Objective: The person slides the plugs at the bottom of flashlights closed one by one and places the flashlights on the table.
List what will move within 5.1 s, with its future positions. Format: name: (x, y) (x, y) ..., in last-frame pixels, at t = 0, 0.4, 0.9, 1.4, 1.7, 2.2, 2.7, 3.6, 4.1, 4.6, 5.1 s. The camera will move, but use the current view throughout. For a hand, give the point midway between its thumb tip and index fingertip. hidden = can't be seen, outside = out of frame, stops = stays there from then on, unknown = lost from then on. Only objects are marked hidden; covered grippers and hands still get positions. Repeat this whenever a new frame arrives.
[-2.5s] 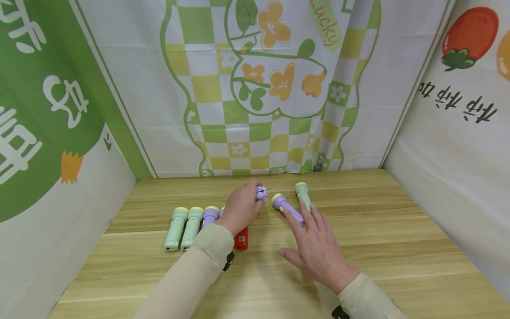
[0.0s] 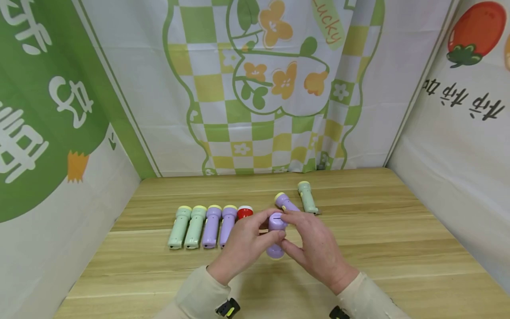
purple flashlight with yellow rim: (276, 236) (275, 238) (274, 239) (274, 243) (273, 244) (273, 245) (273, 247) (271, 233) (266, 208) (275, 216) (266, 219)
left hand: (278, 223) (277, 223) (276, 225) (274, 229) (274, 229) (273, 230) (273, 229) (267, 220) (262, 206) (269, 213) (266, 225)
right hand: (272, 226) (272, 230) (270, 232) (268, 234) (266, 236) (265, 237) (264, 237) (271, 223) (282, 217) (284, 219) (283, 222)

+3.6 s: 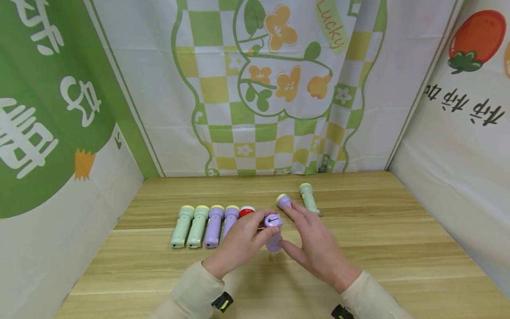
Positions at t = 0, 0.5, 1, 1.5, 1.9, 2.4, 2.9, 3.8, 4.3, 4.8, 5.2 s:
purple flashlight with yellow rim: (273, 232) (268, 208) (277, 216) (268, 219) (264, 216) (264, 216) (262, 216) (262, 216) (263, 216) (262, 212) (262, 212)
left hand: (270, 219) (265, 206) (271, 214) (268, 225) (268, 232) (264, 239) (261, 238) (259, 238) (260, 238) (271, 234) (281, 219)
right hand: (274, 223) (284, 217) (287, 219) (285, 222) stops

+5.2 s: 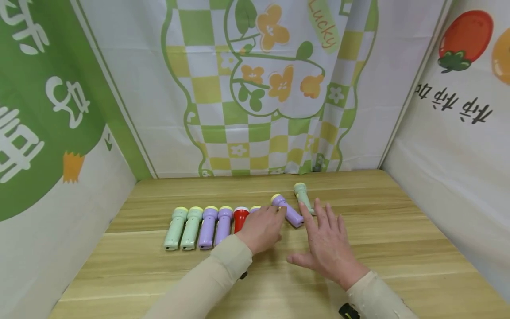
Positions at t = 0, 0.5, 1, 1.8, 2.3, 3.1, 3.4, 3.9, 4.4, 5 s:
purple flashlight with yellow rim: (288, 211) (288, 211) (287, 206) (284, 205) (284, 206) (291, 214) (293, 214) (294, 211) (293, 214) (289, 228)
left hand: (275, 219) (280, 217) (291, 215) (288, 218) (286, 219) (284, 215) (285, 214) (289, 214) (289, 217) (288, 223)

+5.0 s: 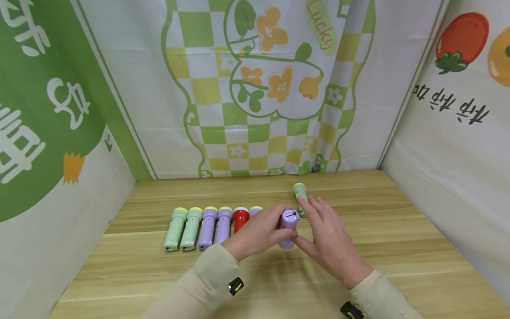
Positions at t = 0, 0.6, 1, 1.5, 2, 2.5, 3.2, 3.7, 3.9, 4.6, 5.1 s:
purple flashlight with yellow rim: (288, 228) (284, 232) (283, 234) (281, 235) (278, 235) (279, 238) (278, 239) (279, 241) (279, 242) (281, 244) (282, 238)
left hand: (287, 223) (285, 226) (284, 221) (281, 222) (279, 223) (279, 227) (279, 230) (281, 232) (281, 230) (282, 223) (280, 221)
right hand: (287, 216) (282, 221) (281, 223) (280, 225) (278, 226) (277, 229) (275, 232) (274, 235) (274, 236) (276, 235) (279, 227)

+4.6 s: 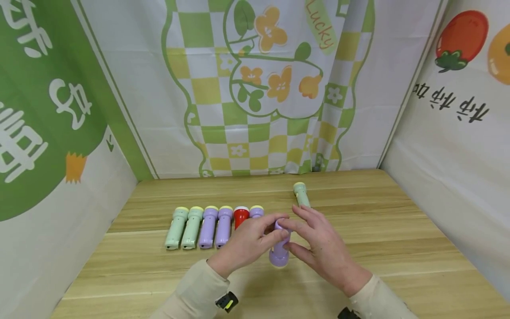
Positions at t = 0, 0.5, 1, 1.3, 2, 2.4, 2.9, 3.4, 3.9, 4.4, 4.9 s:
purple flashlight with yellow rim: (280, 243) (281, 237) (278, 219) (283, 212) (288, 223) (276, 218) (273, 216) (273, 216) (272, 216) (272, 215) (272, 210)
left hand: (282, 222) (280, 219) (273, 209) (279, 210) (285, 228) (281, 231) (275, 236) (273, 236) (272, 236) (271, 236) (275, 231)
right hand: (275, 233) (279, 225) (292, 219) (295, 219) (298, 220) (297, 223) (296, 225) stops

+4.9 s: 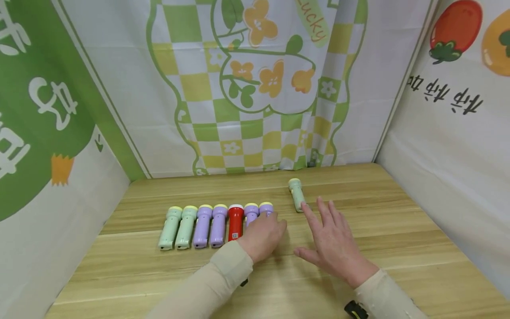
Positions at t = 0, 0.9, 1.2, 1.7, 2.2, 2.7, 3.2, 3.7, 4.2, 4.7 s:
pale green flashlight with yellow rim: (298, 195) (298, 195) (298, 195) (299, 192) (297, 191) (297, 191) (298, 194) (298, 197) (305, 209) (302, 205)
left hand: (269, 229) (290, 205) (292, 202) (293, 202) (298, 201) (296, 205) (296, 210) (300, 210) (298, 207) (293, 206)
right hand: (291, 225) (301, 223) (303, 223) (305, 223) (304, 223) (303, 223) (303, 224) (302, 223) stops

